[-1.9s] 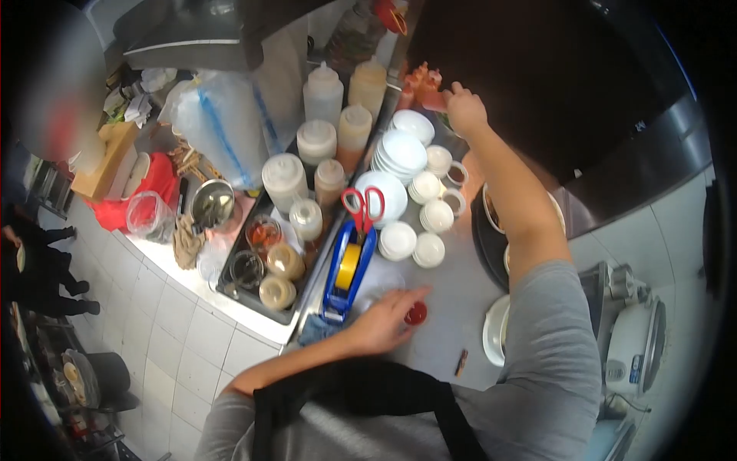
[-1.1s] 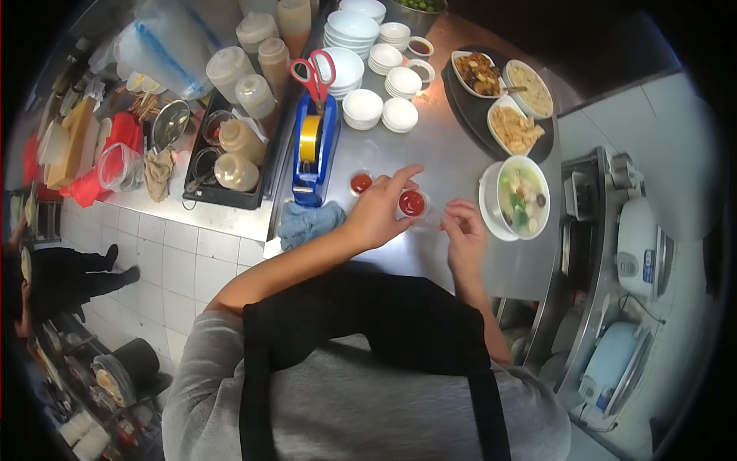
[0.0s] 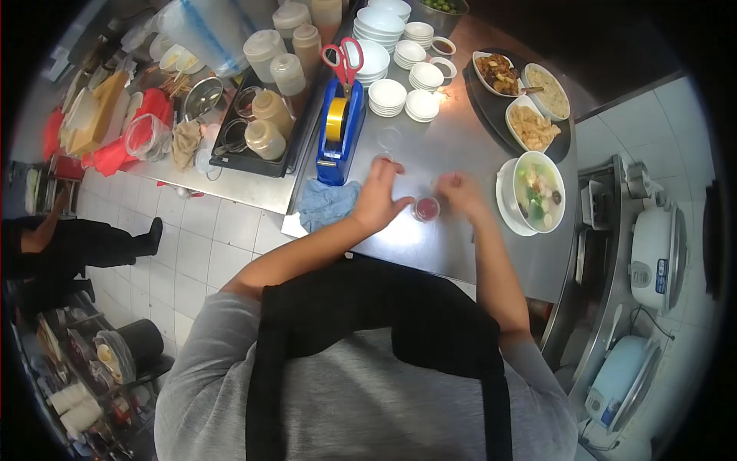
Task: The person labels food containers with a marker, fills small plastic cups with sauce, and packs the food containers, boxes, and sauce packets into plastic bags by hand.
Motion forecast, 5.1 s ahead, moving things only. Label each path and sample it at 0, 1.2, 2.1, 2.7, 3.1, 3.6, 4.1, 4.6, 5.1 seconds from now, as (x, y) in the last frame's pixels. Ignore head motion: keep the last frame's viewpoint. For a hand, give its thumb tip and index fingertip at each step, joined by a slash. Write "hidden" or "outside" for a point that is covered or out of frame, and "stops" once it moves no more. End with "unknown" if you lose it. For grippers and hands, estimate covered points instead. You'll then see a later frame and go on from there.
small plastic cup of red sauce: (427, 209) (415, 208) (235, 91) (136, 147) (136, 156) (135, 143) (136, 141) (136, 142) (134, 149)
small plastic cup of red sauce: (381, 165) (395, 175) (233, 108) (143, 151) (142, 161) (143, 146) (143, 148) (144, 151) hidden
small clear plastic bag: (147, 137) (147, 137) (145, 140) (161, 155) (164, 144) (154, 146) (162, 148) (161, 153) (148, 148)
left hand: (405, 199)/(401, 166) (390, 173)/(384, 164) (128, 157)/(125, 156) (140, 173)/(137, 162) (144, 163)/(136, 153) (141, 164)/(134, 156) (150, 166)/(144, 155) (148, 164)/(143, 158) (137, 159)/(133, 144)
right hand: (436, 181)/(443, 184) (407, 187)/(421, 171) (256, 121)/(251, 82) (139, 158)/(136, 141) (141, 168)/(135, 152) (141, 153)/(137, 136) (140, 152)/(137, 136) (139, 154)/(140, 136) (142, 156)/(134, 144)

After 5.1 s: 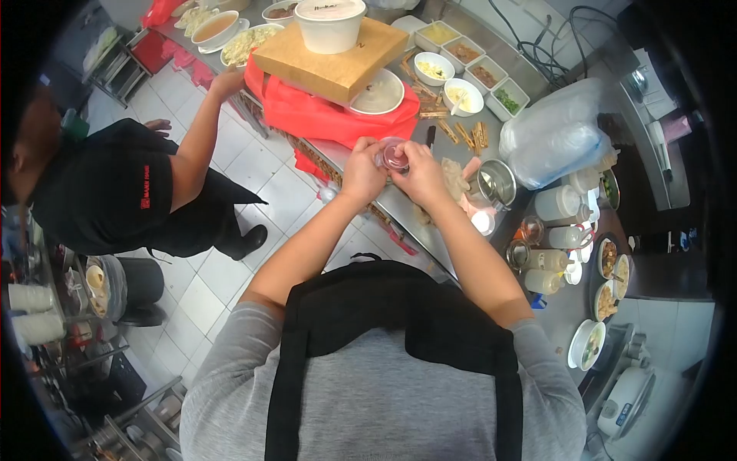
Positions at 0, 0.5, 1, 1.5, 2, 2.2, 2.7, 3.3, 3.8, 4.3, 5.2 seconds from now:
small clear plastic bag: (388, 159) (399, 156) (415, 144) (409, 145) stops
large squeeze bottle of brown sauce: hidden hidden (605, 162) (605, 162) (605, 162) (605, 162) (605, 162) (605, 162) (602, 155) (650, 212) (582, 303)
small lidded plastic cup for brown sauce: hidden hidden (535, 235) (535, 235) (535, 235) (535, 235) (535, 235) (523, 230) (514, 226) (521, 232) (534, 363)
left hand: (383, 168)/(387, 145) (397, 160)/(395, 143) (399, 145)/(400, 129) (468, 206)/(475, 183) (462, 245)/(467, 223) (458, 206)/(461, 182) (498, 125)/(495, 125) (493, 241)/(496, 225) (487, 237)/(489, 231) (487, 239)/(489, 236) (481, 345)/(493, 343)
right hand: (394, 172)/(402, 154) (414, 153)/(426, 138) (694, 288)/(699, 287) (630, 213)/(631, 210) (610, 238)/(607, 233) (632, 237)/(634, 228) (627, 296)/(632, 281) (615, 204)/(622, 198) (595, 165)/(599, 151) (656, 208)/(669, 211) (573, 302)/(598, 296)

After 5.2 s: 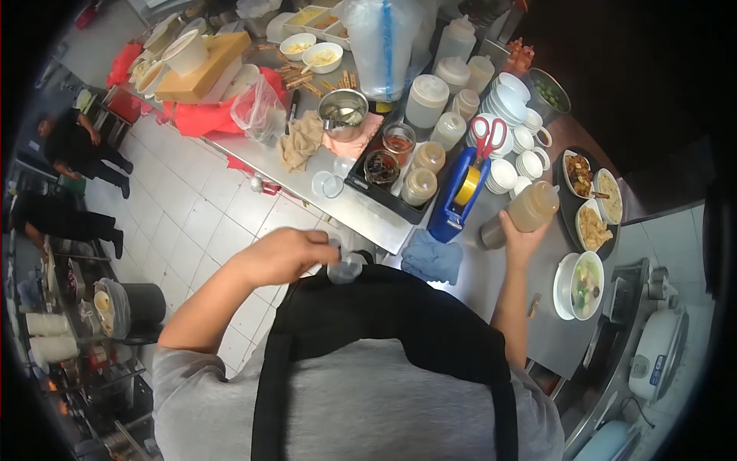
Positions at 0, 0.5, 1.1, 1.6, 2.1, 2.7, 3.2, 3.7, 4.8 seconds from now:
large squeeze bottle of brown sauce: (522, 214) (525, 222) (366, 188) (338, 187) (405, 221) (527, 44) (492, 46) stops
small lidded plastic cup for brown sauce: (343, 266) (323, 242) (294, 216) (286, 215) (345, 197) (307, 187) (266, 183) (273, 171) (298, 174)
left hand: (311, 263)/(328, 260) (328, 256)/(310, 247) (303, 236)/(287, 188) (291, 237)/(274, 187) (347, 225)/(333, 158) (324, 209)/(285, 156) (274, 202)/(242, 157) (271, 189)/(265, 144) (291, 171)/(289, 165)
right hand: (503, 213)/(543, 199) (504, 247)/(535, 189) (354, 191)/(324, 174) (333, 188)/(306, 172) (419, 268)/(416, 194) (525, 31)/(563, 41) (515, 24)/(526, 23) (282, 161)/(279, 161) (297, 174)/(303, 169)

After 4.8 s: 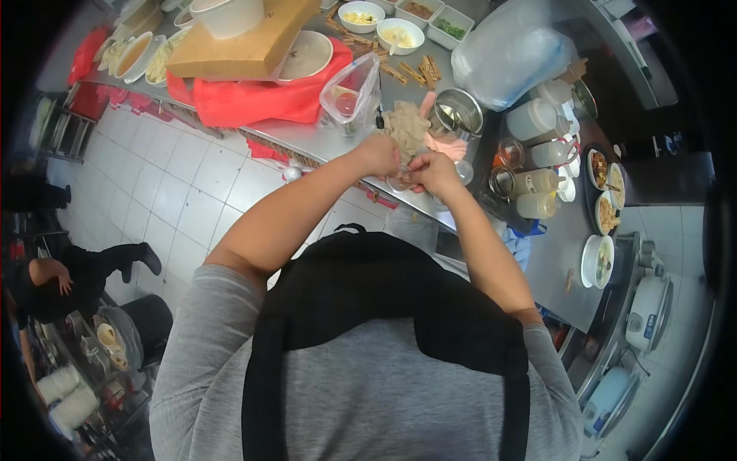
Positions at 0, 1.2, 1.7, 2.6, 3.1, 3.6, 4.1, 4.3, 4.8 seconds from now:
small lidded plastic cup for brown sauce: (401, 177) (410, 183) (409, 183) (346, 95) hidden hidden hidden hidden hidden
left hand: (395, 175)/(390, 168) (408, 180)/(403, 172) (406, 182)/(403, 172) (338, 106)/(336, 81) (350, 124)/(341, 98) (338, 89)/(326, 70) (356, 195)/(337, 176) (383, 204)/(368, 180) (388, 109)/(390, 84)
right hand: (405, 180)/(408, 173) (419, 183)/(426, 179) (417, 183)/(421, 176) (349, 84)/(349, 81) (366, 75)/(356, 62) (665, 156)/(665, 153) (583, 92)/(579, 92) (570, 84)/(567, 86) (669, 176)/(675, 182)

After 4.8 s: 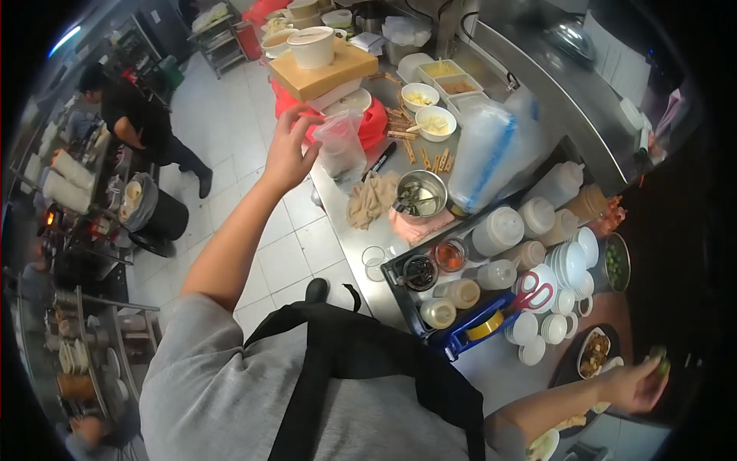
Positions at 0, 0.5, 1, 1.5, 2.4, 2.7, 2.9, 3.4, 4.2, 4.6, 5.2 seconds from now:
small clear plastic bag: (341, 148) (332, 149) (318, 139) (332, 132) (361, 156) (350, 148) (354, 140) (350, 147) (352, 159) (353, 165) (296, 182)
small green lime: (660, 362) (299, 95) hidden hidden hidden hidden hidden hidden hidden hidden (272, 200)
left hand: (317, 141)/(319, 123) (319, 134)/(328, 126) (303, 114)/(315, 105) (306, 113)/(318, 106) (342, 155)/(348, 140) (343, 145)/(349, 142) (334, 157)/(346, 131) (334, 165)/(346, 141) (344, 157)/(354, 138) (344, 161)/(350, 148) (285, 135)/(287, 134)
right hand: (659, 359)/(664, 372) (303, 106)/(300, 91) (309, 121)/(315, 112) (326, 130)/(338, 114) (327, 124)/(355, 104) (337, 128)/(338, 119) (351, 126)/(353, 120) (324, 134)/(332, 129) (291, 121)/(289, 111) (336, 138)/(347, 150) (310, 135)/(309, 136)

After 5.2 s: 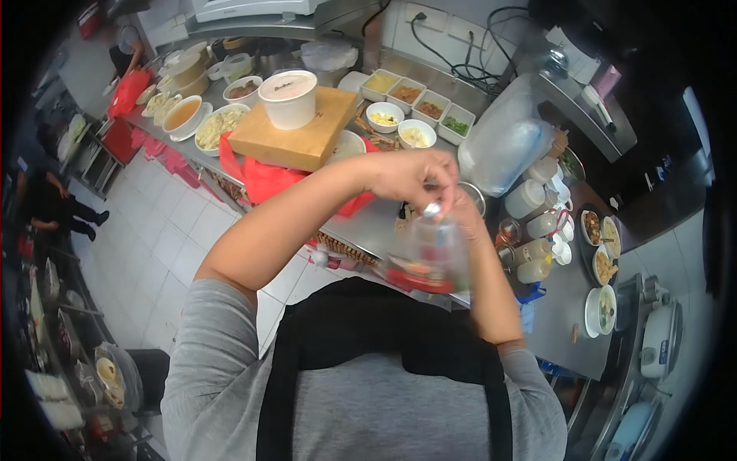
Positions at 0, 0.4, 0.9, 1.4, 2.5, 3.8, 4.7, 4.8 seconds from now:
small clear plastic bag: (426, 254) (376, 222) (375, 214) (379, 194) (371, 217) stops
left hand: (433, 214)/(441, 212) (375, 197)/(373, 193) (370, 198)/(369, 192) (376, 179)/(382, 177) (378, 205)/(377, 201) (376, 196)/(377, 197) (372, 212)/(373, 203) (369, 208)/(371, 201)
right hand: (431, 202)/(425, 204) (383, 193)/(385, 192) (380, 201)/(381, 202) (380, 191)/(392, 166) (377, 203)/(382, 178) (382, 206)/(384, 201) stops

